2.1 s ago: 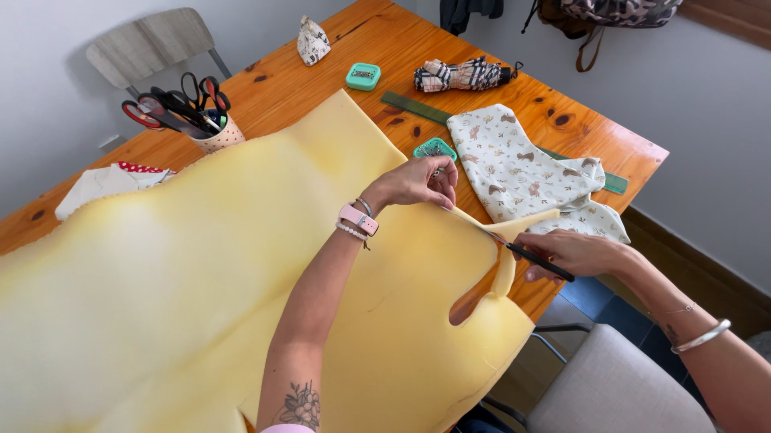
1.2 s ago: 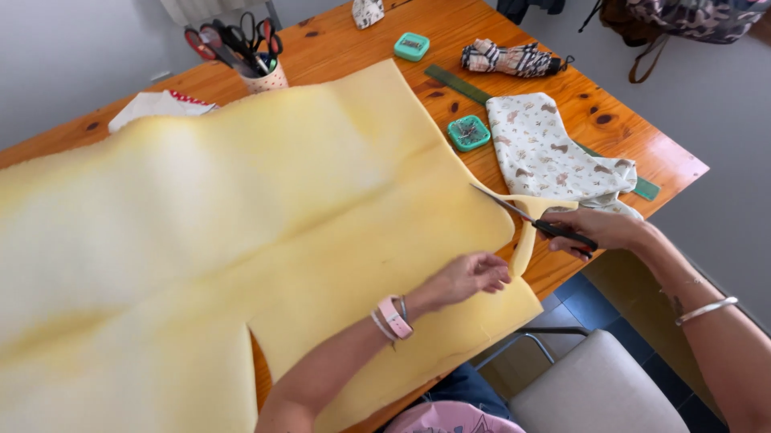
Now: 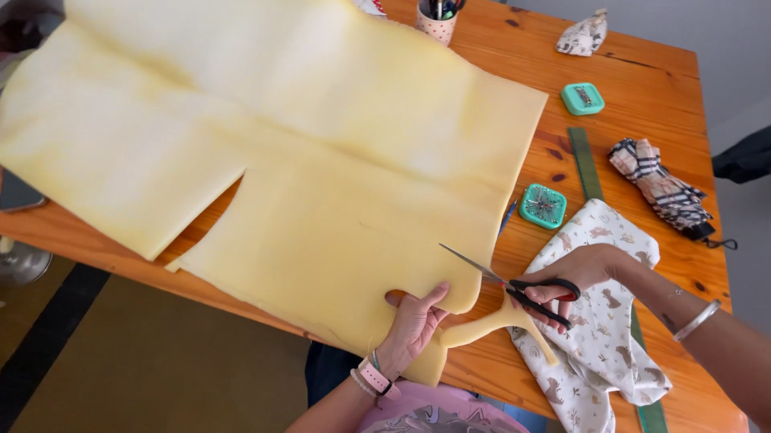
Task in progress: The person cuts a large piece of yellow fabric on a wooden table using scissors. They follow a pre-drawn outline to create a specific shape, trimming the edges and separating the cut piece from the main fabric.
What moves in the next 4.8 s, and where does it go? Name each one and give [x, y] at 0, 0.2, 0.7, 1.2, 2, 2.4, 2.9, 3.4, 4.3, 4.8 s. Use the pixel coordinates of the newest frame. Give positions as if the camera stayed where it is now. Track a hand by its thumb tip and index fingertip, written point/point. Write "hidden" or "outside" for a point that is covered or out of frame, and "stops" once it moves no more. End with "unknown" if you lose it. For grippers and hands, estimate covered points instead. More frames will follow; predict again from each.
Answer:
black and red scissors: [511, 286] [509, 276] [511, 277] [512, 278] [481, 264] [502, 274] [449, 253] [442, 252] [405, 234] [407, 235]
left hand: [447, 286]/[447, 275] [450, 287]/[451, 277] [450, 288]/[452, 286] [449, 287]/[451, 288] [445, 284]/[448, 285] [413, 262]/[429, 261] [413, 262]/[429, 257] [418, 260]/[431, 273] [418, 262]/[432, 267] [418, 263]/[408, 300]
right hand: [525, 295]/[516, 314] [523, 287]/[514, 306] [531, 293]/[541, 296] [532, 295]/[534, 299] [489, 283]/[500, 286] [513, 286]/[526, 301] [456, 257]/[475, 280] [449, 270]/[444, 279] [411, 249]/[435, 243] [408, 251]/[433, 244]

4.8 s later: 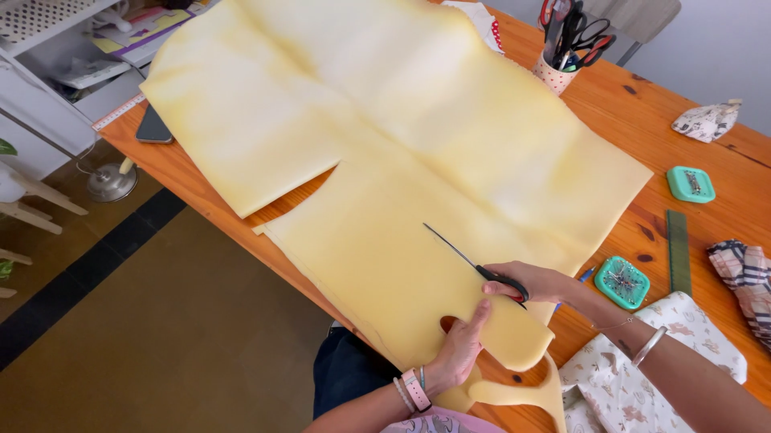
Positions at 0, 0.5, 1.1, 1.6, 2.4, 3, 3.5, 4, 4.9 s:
black and red scissors: [482, 271] [453, 243] [453, 237] [420, 212] [406, 201] [384, 187] [383, 184] [375, 184] [374, 184]
notched yellow foam fabric piece: [407, 279] [410, 280] [407, 280] [405, 283] [397, 281] [398, 280] [398, 281] [379, 272] [375, 279]
left hand: [487, 301]/[465, 334] [491, 303]/[492, 323] [487, 298]/[492, 319] [490, 305]/[508, 309] [483, 298]/[467, 330] [494, 303]/[482, 334] [493, 301]/[503, 312] unknown
right hand: [479, 287]/[505, 287] [452, 253]/[473, 260] [453, 243]/[453, 272] [418, 212]/[435, 235] [401, 205]/[428, 219] [379, 191]/[409, 199] [379, 191]/[407, 192] [375, 188]/[401, 203] [373, 191]/[390, 209]

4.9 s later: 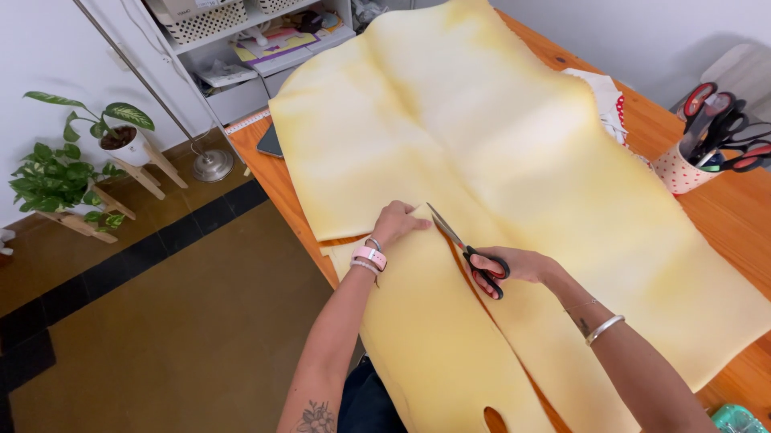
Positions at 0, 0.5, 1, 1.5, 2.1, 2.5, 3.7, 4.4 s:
black and red scissors: [466, 250] [454, 244] [453, 239] [492, 273] [585, 237] [569, 201] [538, 317] [465, 362]
notched yellow foam fabric piece: [434, 337] [429, 335] [426, 334] [430, 326] [436, 203] [420, 151] [454, 143] [435, 230]
left hand: [430, 226]/[416, 217] [429, 229]/[419, 215] [426, 230]/[418, 208] [427, 224]/[427, 207] [456, 84]/[392, 73] outside [461, 178]/[487, 164] [444, 298]/[455, 291]
right hand: [465, 258]/[476, 279] [452, 256]/[463, 267] [448, 253]/[463, 262] [488, 304]/[485, 287] [542, 277]/[572, 235] [526, 236]/[552, 210] [496, 333]/[513, 305] [450, 373]/[444, 385]

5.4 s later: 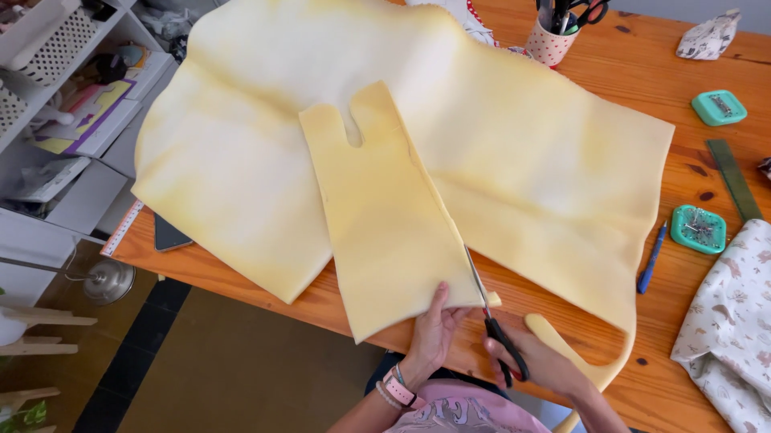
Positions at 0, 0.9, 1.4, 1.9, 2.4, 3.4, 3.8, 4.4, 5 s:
black and red scissors: [489, 319] [482, 301] [467, 262] [463, 267] [456, 248] [465, 251] [476, 262] [485, 246] [487, 236]
notched yellow foam fabric piece: [388, 219] [385, 224] [389, 227] [384, 227] [397, 227] [402, 190] [418, 190] [428, 189] [434, 181]
left hand: [444, 286]/[448, 272] [445, 293]/[447, 279] [447, 298]/[444, 278] [419, 226]/[405, 189] [392, 191]/[369, 166] [405, 115]/[385, 117] [428, 116]/[413, 113] [444, 127]/[426, 124] [442, 129]/[423, 118]
right hand: [485, 341]/[501, 369] [471, 317]/[457, 306] [455, 274]/[463, 292] [444, 284]/[462, 298] [437, 261]/[456, 274] [455, 278]/[451, 269] [465, 285]/[459, 268] [470, 271]/[478, 272] [473, 265]/[476, 257]

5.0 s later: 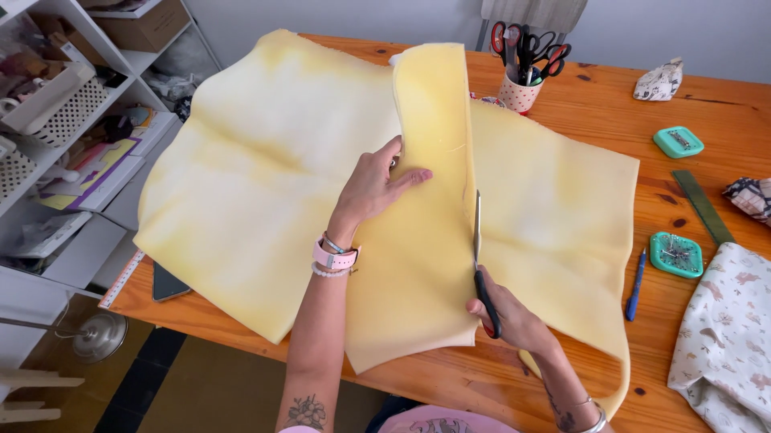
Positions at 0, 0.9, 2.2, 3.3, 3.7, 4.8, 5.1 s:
black and red scissors: [477, 272] [492, 266] [490, 267] [489, 266] [491, 262] [477, 263] [476, 259]
notched yellow foam fabric piece: [422, 223] [429, 224] [439, 216] [423, 228] [427, 225] [430, 256] [431, 259]
left hand: [425, 175]/[408, 167] [439, 187]/[421, 173] [452, 187]/[428, 172] [449, 214]/[416, 214] [450, 215]/[455, 186] [458, 218]/[451, 198] [462, 218]/[456, 200]
right hand: [465, 301]/[469, 292] [476, 299]/[489, 288] [484, 301]/[492, 291] [481, 318]/[488, 286] [489, 305]/[486, 281] [471, 293]/[451, 276] [466, 289]/[452, 276]

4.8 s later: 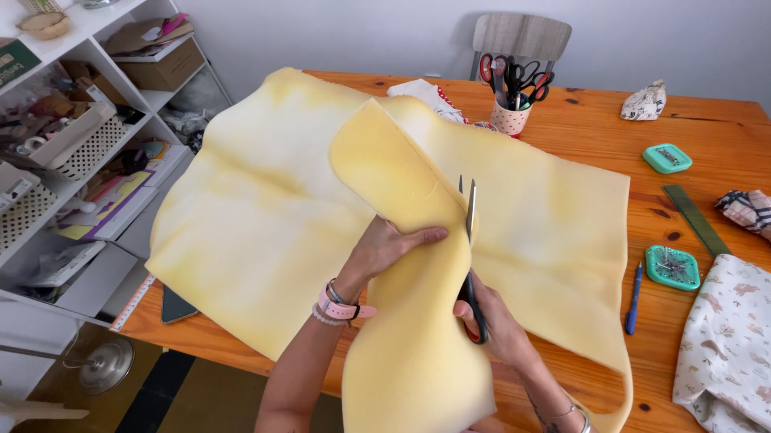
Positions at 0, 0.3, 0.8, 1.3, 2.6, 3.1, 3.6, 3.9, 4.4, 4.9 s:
black and red scissors: [467, 277] [467, 273] [472, 275] [481, 264] [480, 259] [496, 237] [514, 215] [571, 211] [689, 216] [604, 178]
notched yellow foam fabric piece: [422, 271] [422, 273] [416, 263] [419, 266] [418, 278] [427, 280] [433, 276] [462, 252] [411, 221] [458, 171]
left hand: [445, 233]/[440, 216] [449, 233]/[445, 217] [436, 215]/[438, 203] [447, 204]/[431, 211] [461, 229]/[449, 239] [474, 237]/[464, 242] [478, 232]/[458, 206] [403, 193]/[378, 211] [423, 202]/[446, 177] [426, 162]/[325, 123]
right hand: [461, 305]/[445, 291] [456, 301]/[446, 290] [458, 309]/[462, 301] [464, 298]/[473, 293] [457, 287]/[474, 286] [472, 267]/[490, 266] [473, 238]/[492, 226] [509, 214]/[537, 209] [618, 211]/[651, 210] [532, 183]/[566, 180]

